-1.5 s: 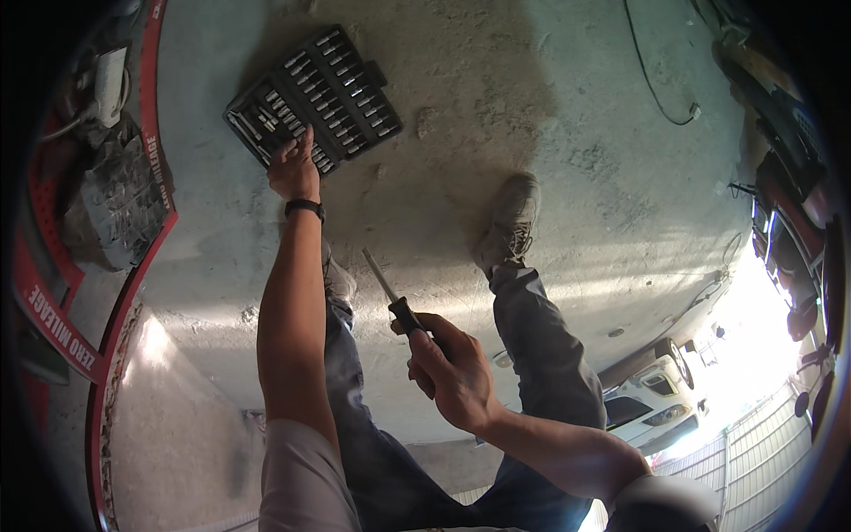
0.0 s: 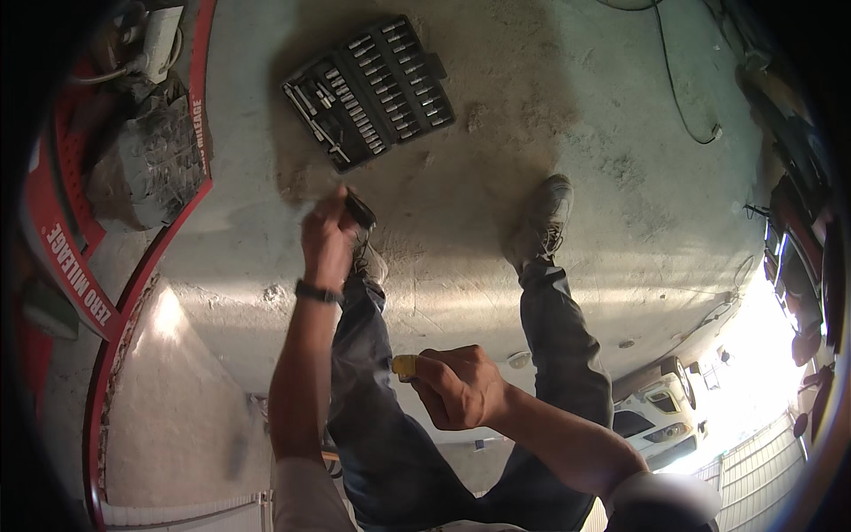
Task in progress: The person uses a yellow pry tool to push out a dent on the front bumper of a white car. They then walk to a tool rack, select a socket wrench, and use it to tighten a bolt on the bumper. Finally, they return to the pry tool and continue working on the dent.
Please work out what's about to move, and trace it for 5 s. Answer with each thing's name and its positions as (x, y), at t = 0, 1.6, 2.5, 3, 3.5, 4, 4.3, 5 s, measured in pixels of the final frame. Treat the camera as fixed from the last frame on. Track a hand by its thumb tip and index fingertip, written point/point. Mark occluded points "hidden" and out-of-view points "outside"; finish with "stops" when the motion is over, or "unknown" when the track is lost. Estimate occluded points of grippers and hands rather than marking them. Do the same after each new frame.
black-handled socket driver: (358, 209) (334, 134) (341, 131) stops
left hand: (345, 197)/(352, 195) (335, 140)/(328, 140) (326, 103)/(316, 102) (302, 84)/(295, 98) (307, 86)/(287, 112) (305, 91)/(295, 112) (323, 92)/(298, 85) (322, 103)/(313, 80)
right hand: (422, 372)/(406, 353) (422, 357)/(415, 331) (420, 354)/(410, 328) (420, 356)/(408, 326) (418, 352)/(407, 320) stops

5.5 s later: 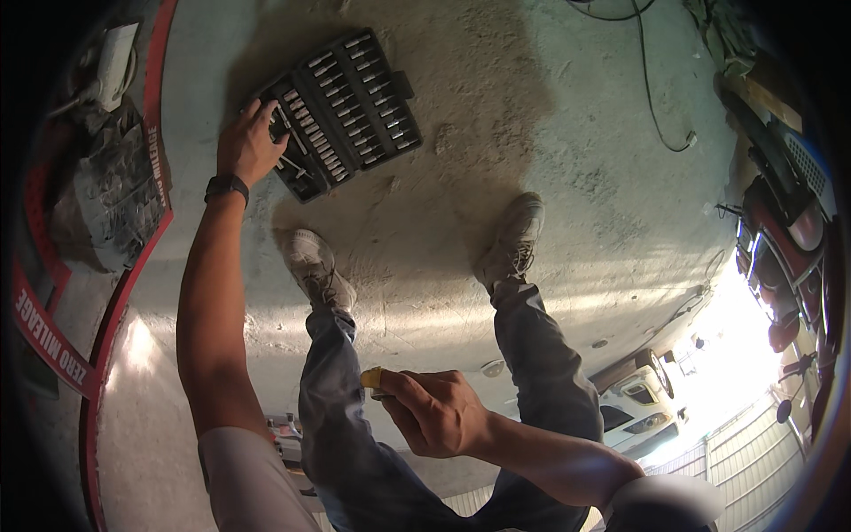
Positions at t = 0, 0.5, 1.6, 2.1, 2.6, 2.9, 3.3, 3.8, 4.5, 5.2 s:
chrome sliding T-bar: (289, 162) (289, 162) (289, 162) (289, 162) (289, 162) (289, 162) (280, 160) (274, 155) (276, 151) (272, 147)
left hand: (281, 130)/(270, 100) (276, 118)/(262, 94) (269, 124)/(257, 117) (276, 127)/(263, 114) (274, 126)/(268, 113) (278, 135)/(265, 112) (303, 177)/(293, 181) (300, 176)/(289, 176) (287, 181)/(279, 189) (328, 170)/(322, 179)

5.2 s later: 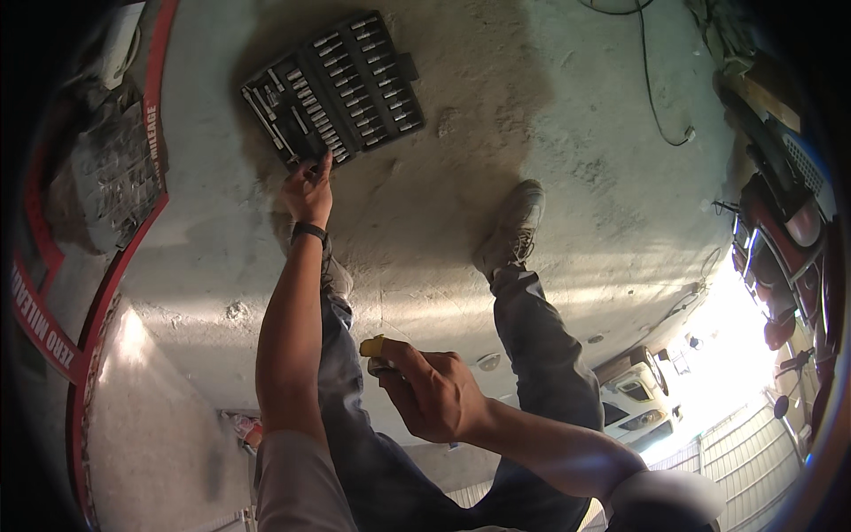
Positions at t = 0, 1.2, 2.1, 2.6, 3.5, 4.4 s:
ratchet wrench with red and black handle: (380, 368) (395, 360) (406, 258) (291, 137) (302, 131) (301, 130)
left hand: (327, 154)/(321, 163) (303, 147)/(295, 162) (400, 312)/(396, 313) (311, 157)/(304, 175) (327, 178)/(311, 152) (294, 184)/(288, 175)
right hand: (388, 378)/(378, 343) (391, 366)/(388, 329) (438, 308)/(464, 258) (429, 326)/(427, 289) (412, 337)/(415, 308) (406, 342)/(417, 313)

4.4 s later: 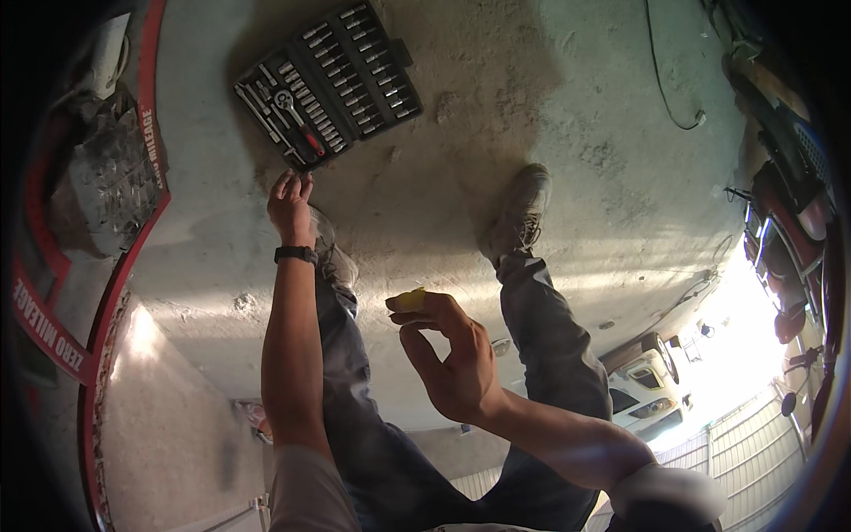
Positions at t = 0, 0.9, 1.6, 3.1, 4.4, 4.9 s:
black socket set case: (328, 86) (328, 86) (328, 86) (322, 89) (272, 95) (275, 87)
left hand: (295, 176)/(288, 167) (302, 169)/(296, 170) (294, 169)/(292, 175) (410, 59)/(384, 71) (322, 97)/(244, 138) (328, 97)/(242, 129)
right hand: (403, 335)/(413, 305) (401, 331)/(404, 303) (402, 334)/(407, 306) (408, 335)/(409, 307) (418, 331)/(425, 297) (421, 342)/(419, 315)

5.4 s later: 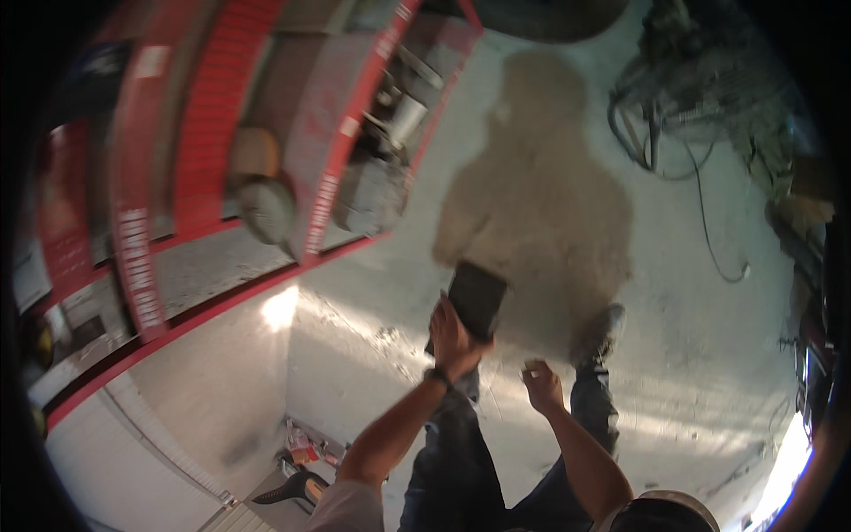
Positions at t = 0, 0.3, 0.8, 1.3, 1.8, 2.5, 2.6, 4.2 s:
black socket set case: (472, 306) (374, 389) (150, 193) (117, 225) hidden hidden hidden hidden
left hand: (493, 338)/(441, 292) (400, 440)/(335, 375) (142, 174)/(141, 191) (213, 274)/(141, 248) (416, 417)/(419, 395) (664, 458)/(665, 444) (672, 463)/(674, 449) outside
right hand: (525, 372)/(528, 364) (556, 387)/(557, 378) (582, 515)/(583, 513) (547, 507)/(548, 501) (528, 529)/(528, 520) (494, 520)/(491, 516) (496, 519)/(493, 515) outside

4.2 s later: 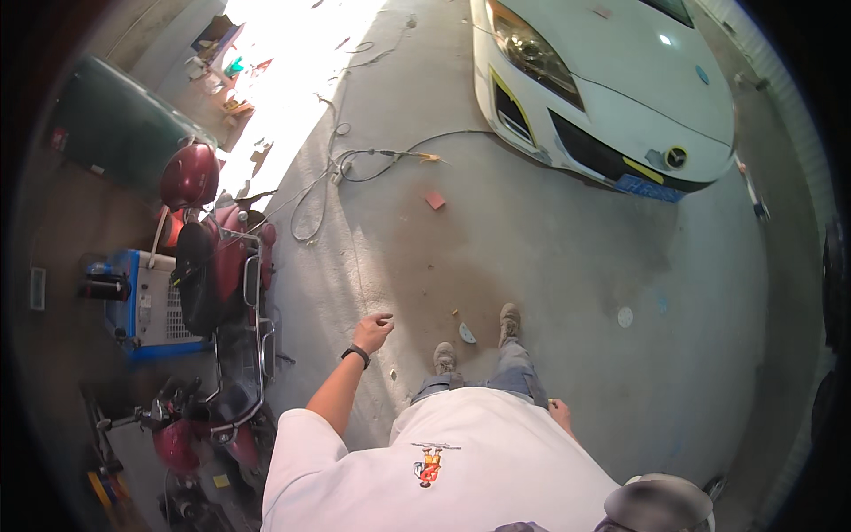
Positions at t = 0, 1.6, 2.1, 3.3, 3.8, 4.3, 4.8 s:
yellow air blow gun: (427, 157) (427, 157) (431, 178) (401, 30) (425, 19) outside (442, 21)
blue air hose: (402, 154) (402, 154) (402, 154) (401, 13) hidden hidden hidden
left hand: (390, 327)/(389, 318) (432, 171)/(427, 162) (433, 185)/(433, 185) (409, 34)/(412, 39) (439, 24)/(441, 31) (441, 17)/(431, 7) (445, 24)/(440, 29)
right hand: (547, 402)/(548, 400) (507, 24)/(500, 18) (508, 16)/(506, 15) (502, 35)/(498, 31) outside/(398, 1) outside outside

